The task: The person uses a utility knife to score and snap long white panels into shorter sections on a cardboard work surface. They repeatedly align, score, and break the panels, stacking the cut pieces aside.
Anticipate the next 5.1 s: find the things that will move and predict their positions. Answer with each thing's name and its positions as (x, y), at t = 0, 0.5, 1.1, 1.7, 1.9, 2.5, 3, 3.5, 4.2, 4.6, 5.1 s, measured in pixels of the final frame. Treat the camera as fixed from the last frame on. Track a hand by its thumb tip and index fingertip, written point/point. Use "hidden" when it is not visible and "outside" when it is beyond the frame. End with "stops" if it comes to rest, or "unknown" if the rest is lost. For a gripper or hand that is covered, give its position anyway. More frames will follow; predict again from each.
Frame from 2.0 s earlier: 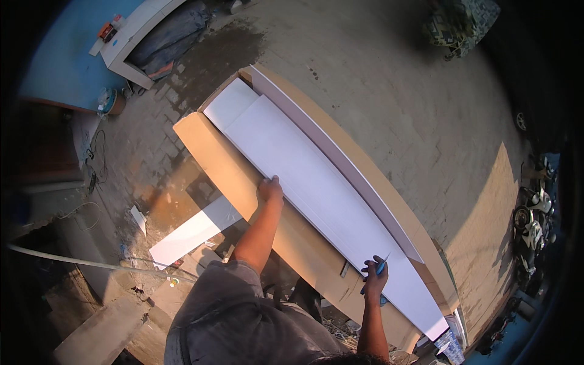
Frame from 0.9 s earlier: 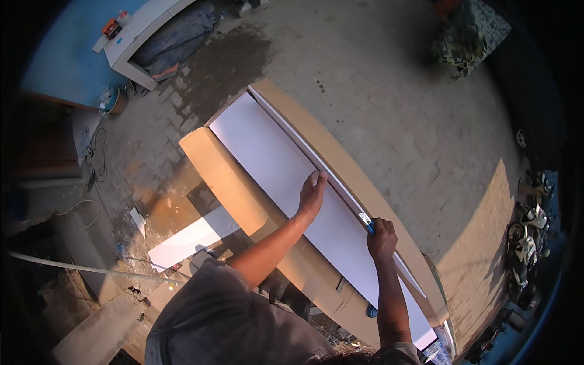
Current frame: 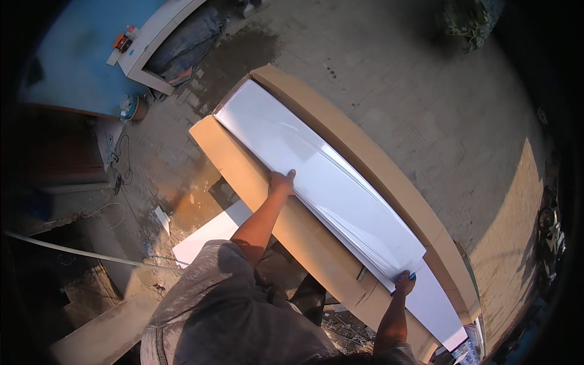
blue utility knife: (411, 277) (400, 275) (391, 271) (405, 275) (409, 262) (412, 256) (381, 283) (391, 287) (356, 299) (392, 281) (416, 281)
short white panel with wrinkled film: (321, 176) (319, 181) (331, 196) (351, 212) (350, 211) (350, 211) (350, 211) (350, 211) (350, 211) (360, 216) (365, 216)
left hand: (295, 170)/(280, 175) (286, 178)/(275, 181) (283, 163)/(280, 167) (404, 249)/(410, 239) (403, 248)/(410, 240) (406, 250)/(411, 241) (405, 251)/(410, 241) (402, 249)/(411, 237) (395, 246)/(404, 233) (357, 224)/(360, 206) (331, 197)/(323, 195)
right hand: (407, 270)/(409, 272) (396, 270)/(400, 271) (388, 270)/(395, 269) (401, 276)/(404, 273) (402, 270)/(413, 263) (404, 268)/(412, 257) (373, 296)/(383, 284) (385, 292)/(396, 286) (354, 306)/(361, 296) (388, 283)/(390, 282) (413, 278)/(408, 281)

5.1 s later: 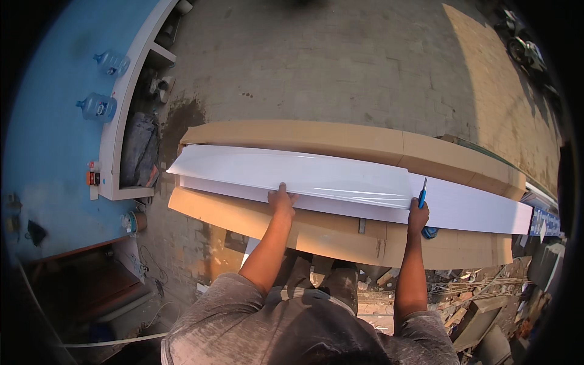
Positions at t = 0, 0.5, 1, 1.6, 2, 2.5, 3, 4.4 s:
blue utility knife: (422, 197) (414, 224) (411, 228) (441, 249) (366, 243) (369, 238) (372, 232) (368, 253)
short white panel with wrinkled film: (292, 175) (165, 177) stops
long white panel: (443, 203) (366, 193) (424, 197) (432, 192) (414, 195) (414, 213) (416, 210) (417, 202)
left hand: (282, 182)/(280, 185) (287, 198)/(286, 204) (300, 187)/(312, 189) (320, 210)/(332, 193) (313, 229)/(327, 214) (310, 228)/(328, 213) (311, 224)/(327, 210) (311, 217)/(324, 204)
right hand: (415, 197)/(414, 203) (407, 219)/(407, 221) (419, 220)/(416, 218) (460, 234)/(450, 231) (385, 223)/(373, 215) (417, 189)/(403, 175) (400, 190)/(386, 179) (392, 212)/(373, 215)

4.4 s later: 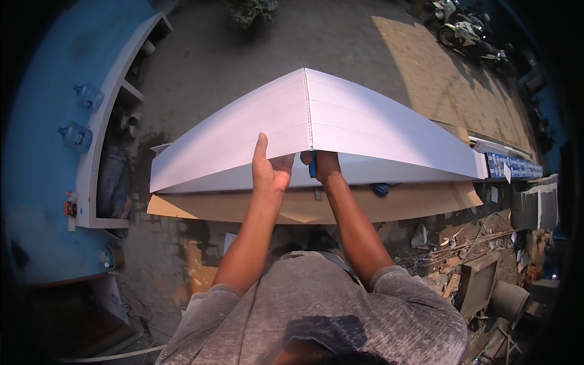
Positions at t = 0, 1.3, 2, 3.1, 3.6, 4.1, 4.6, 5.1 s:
blue utility knife: (312, 166) (316, 180) hidden hidden hidden hidden hidden hidden
long white panel: (328, 114) (324, 118) (322, 129) (323, 134) (324, 128) (323, 124) (322, 124) (369, 133)
left hand: (263, 133)/(271, 133) (258, 131)/(266, 131) (279, 139)/(291, 138) (274, 145)/(291, 146) (271, 137)/(289, 139) (268, 135)/(286, 135) (267, 135)/(286, 136) (248, 138)/(261, 138)
right hand: (316, 127)/(306, 136) (317, 162)/(311, 163) (300, 124)/(294, 124) (290, 151)/(290, 147) (287, 149)/(289, 143) (288, 144)/(289, 139) (289, 146)/(292, 140) (297, 152)/(297, 149)

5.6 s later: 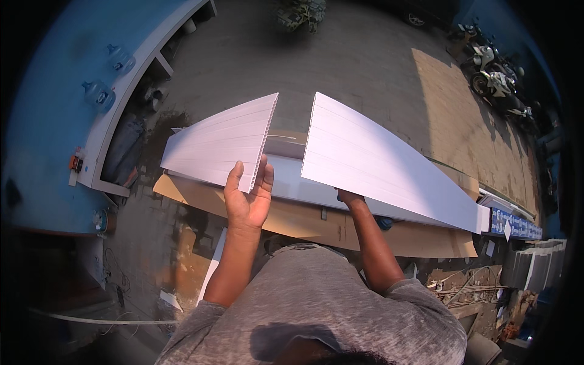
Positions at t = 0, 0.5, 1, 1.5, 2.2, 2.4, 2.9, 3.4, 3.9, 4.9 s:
blue utility knife: hidden (328, 227) (310, 159) (365, 150) (188, 233) (198, 242) (300, 229) (389, 237) (403, 233) hidden
long white panel: (383, 166) (343, 179) (343, 179) (343, 179) (343, 179) (343, 179) (343, 179) (390, 197) (397, 197) (515, 143)
cut white panel section: (226, 141) (210, 151) (233, 154) (204, 143) (211, 272) (213, 279) stops
left hand: (239, 163)/(249, 157) (219, 179)/(226, 169) (244, 192)/(272, 162) (198, 184)/(211, 169) (207, 290)/(208, 287) (212, 293)/(214, 291) (236, 238)/(238, 237) (280, 194)/(282, 196) (243, 177)/(244, 176) (489, 90)/(475, 75)
right hand: (329, 172)/(334, 162) (330, 236)/(331, 228) (303, 150)/(295, 147) (339, 139)/(345, 136) (187, 242)/(191, 238) (197, 251)/(202, 247) (297, 235)/(304, 229) (385, 237)/(387, 239) (416, 220)/(413, 221) (554, 158)/(555, 154)

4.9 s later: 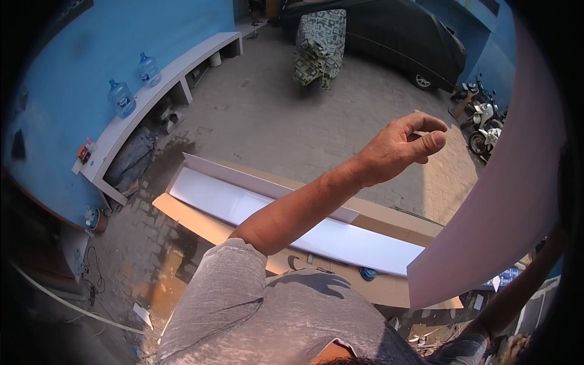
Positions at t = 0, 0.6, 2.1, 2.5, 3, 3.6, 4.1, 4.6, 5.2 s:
blue utility knife: hidden (349, 275) (318, 202) (329, 207) (341, 249) (354, 255) (347, 254) (345, 253) (341, 256)
short white panel with wrinkled film: (265, 186) (265, 186) (256, 194) (272, 195) (248, 217) (249, 223) (248, 222) (256, 224) (271, 220)
long white panel: (497, 192) (270, 218) (263, 227) (374, 242) stops
left hand: (443, 138)/(441, 129) (304, 222)/(300, 225) (270, 238)/(268, 248) (262, 181)/(255, 187) (242, 225)/(249, 233) (240, 222)/(240, 234) (242, 227)/(239, 237) (238, 228)/(237, 235) (324, 227)/(323, 218)
right hand: (531, 192)/(533, 188) (355, 266)/(347, 252) (314, 204)/(318, 202) (325, 206)/(329, 202) (332, 249)/(338, 242) (349, 247)/(350, 249) (341, 248)/(344, 249) (338, 249)/(341, 249) (335, 253)/(341, 256)

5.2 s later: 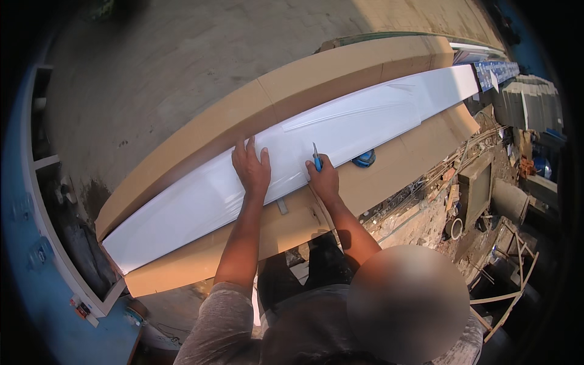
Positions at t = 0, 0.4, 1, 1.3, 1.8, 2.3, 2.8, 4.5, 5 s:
blue utility knife: (317, 161) (297, 132) (289, 130) (288, 131) (309, 178) (374, 155) (381, 152) hidden (549, 146)
short white panel with wrinkled film: (201, 201) (204, 196) (204, 196) (204, 196) (204, 196) (206, 198) (195, 200) (209, 218) (224, 190)
long white panel: (360, 123) (360, 123) (360, 123) (360, 123) (360, 123) (362, 127) (371, 121) hidden (518, 127)
left hand: (264, 150)/(252, 139) (275, 137)/(266, 129) (276, 135)/(268, 128) (278, 135)/(269, 128) (278, 135)/(269, 128) (242, 174)/(223, 169) (231, 200)/(239, 197) (231, 201)/(239, 185) (244, 201)/(242, 196)
right hand: (307, 165)/(317, 159) (305, 151)/(301, 130) (298, 148)/(293, 130) (299, 147)/(293, 129) (321, 201)/(314, 180) (363, 160)/(366, 155) (373, 145)/(369, 147) unknown

